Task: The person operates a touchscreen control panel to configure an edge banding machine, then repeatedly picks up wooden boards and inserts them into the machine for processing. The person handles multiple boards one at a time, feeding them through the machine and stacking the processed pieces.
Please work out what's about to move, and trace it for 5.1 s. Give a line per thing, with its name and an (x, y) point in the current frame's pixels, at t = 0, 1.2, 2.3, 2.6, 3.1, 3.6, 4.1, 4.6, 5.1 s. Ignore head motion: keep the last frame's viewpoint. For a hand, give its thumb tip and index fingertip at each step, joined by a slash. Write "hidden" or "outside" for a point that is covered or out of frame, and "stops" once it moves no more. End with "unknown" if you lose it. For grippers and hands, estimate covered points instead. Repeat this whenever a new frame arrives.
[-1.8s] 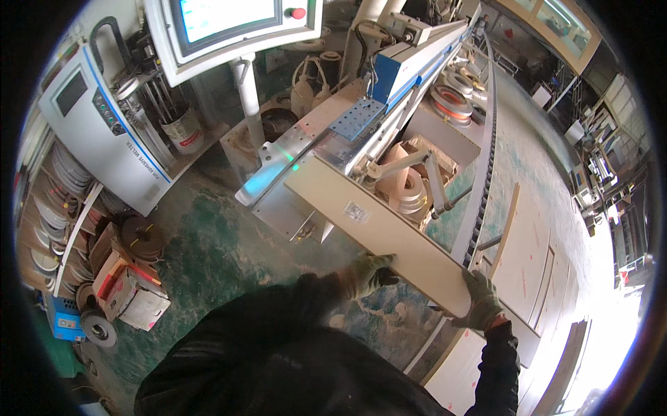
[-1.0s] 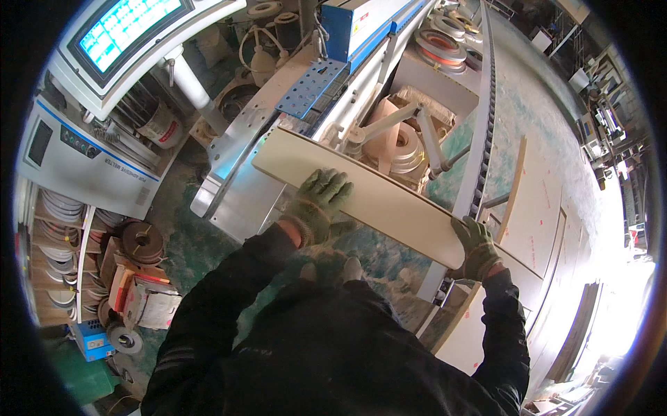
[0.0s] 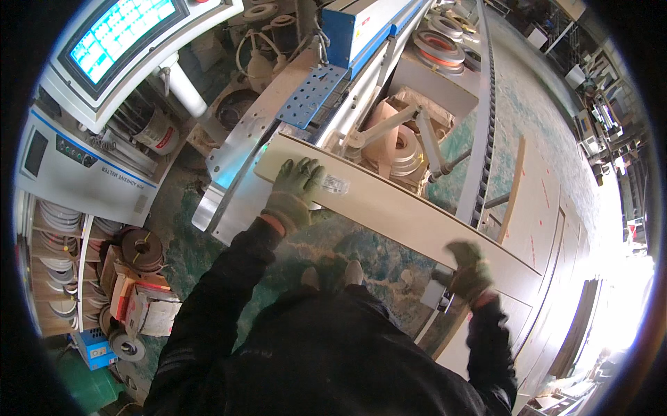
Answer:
long narrow beige board: (388, 208) (386, 190) (412, 158) (419, 140) (433, 110) (480, 94) stops
left hand: (328, 213)/(319, 166) (264, 163)/(247, 135) (256, 168)/(235, 143) (256, 170)/(234, 145) (254, 171)/(233, 147) (248, 164)/(234, 142) (244, 135)/(237, 120) (244, 141)/(230, 120) (338, 263)/(340, 240)
right hand: (430, 286)/(442, 245) (377, 198)/(361, 192) (389, 157)/(380, 153) (396, 140)/(387, 136) (409, 102)/(399, 100) (338, 196)/(333, 195) (343, 279)/(348, 275) (367, 324)/(372, 318) (378, 365)/(383, 359)

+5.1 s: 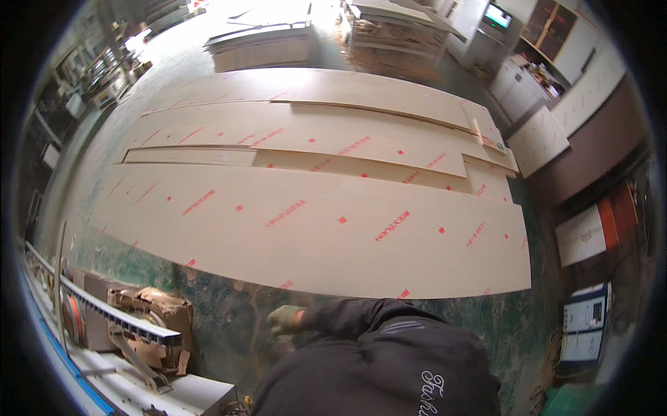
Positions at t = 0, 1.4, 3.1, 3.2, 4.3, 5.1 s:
small square board with stickers: (487, 139) (487, 139) (490, 153) (492, 152) (404, 295) (387, 332)
left hand: (220, 388)/(206, 390) (296, 297)/(286, 287) (444, 221)/(438, 204) (443, 220)/(438, 204) (404, 316)/(387, 294) (377, 351)/(324, 361)
right hand: (275, 333)/(273, 325) (379, 289)/(375, 279) (492, 173)/(493, 176) (492, 171)/(493, 172) (427, 284)/(421, 287) (410, 308)/(397, 305)

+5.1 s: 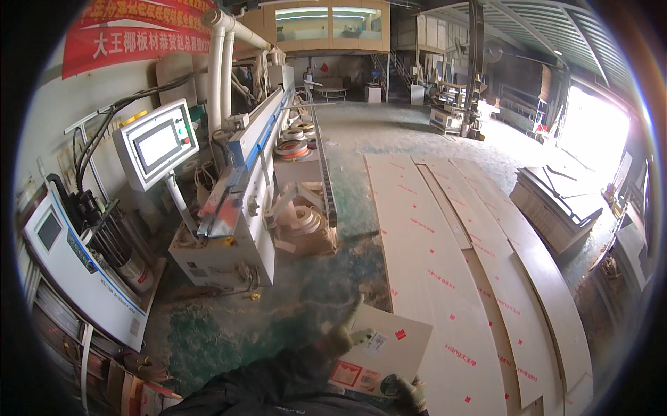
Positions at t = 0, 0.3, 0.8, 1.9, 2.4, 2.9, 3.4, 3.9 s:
small square board with stickers: (381, 350) (383, 349) (388, 348) (389, 348) (392, 347) (428, 343) (449, 358) (459, 360)
left hand: (370, 335)/(362, 296) (371, 334)/(359, 296) (377, 337)/(368, 299) (379, 335)/(368, 297) (382, 337)/(373, 300) (388, 368)/(389, 344) (382, 371)/(384, 353) (381, 372)/(382, 354)
right hand: (398, 378)/(398, 370) (397, 378)/(394, 375) (395, 382)/(396, 376) (396, 386)/(394, 377) (401, 378)/(398, 375) (419, 379)/(428, 368) (456, 374)/(449, 374) (463, 376)/(468, 381)

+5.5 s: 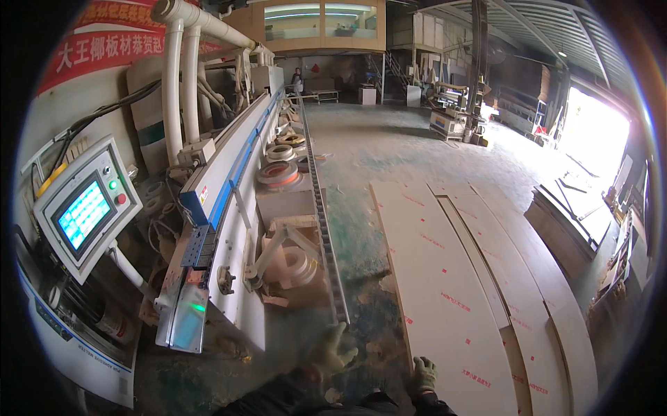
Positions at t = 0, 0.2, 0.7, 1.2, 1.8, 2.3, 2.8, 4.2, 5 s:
left hand: (356, 355)/(345, 326) (358, 333)/(336, 301) (340, 330)/(316, 302) (343, 338)/(320, 319) (351, 323)/(328, 300) (334, 307)/(308, 290) (318, 290)/(294, 277) (316, 163)/(307, 157) (336, 144)/(331, 142)
right hand: (405, 374)/(416, 363) (394, 346)/(403, 329) (390, 314)/(398, 290) (397, 312)/(404, 291) (405, 317)/(412, 293) (380, 265)/(379, 259) (385, 265)/(385, 265) (376, 205)/(384, 208) (375, 170)/(375, 172)

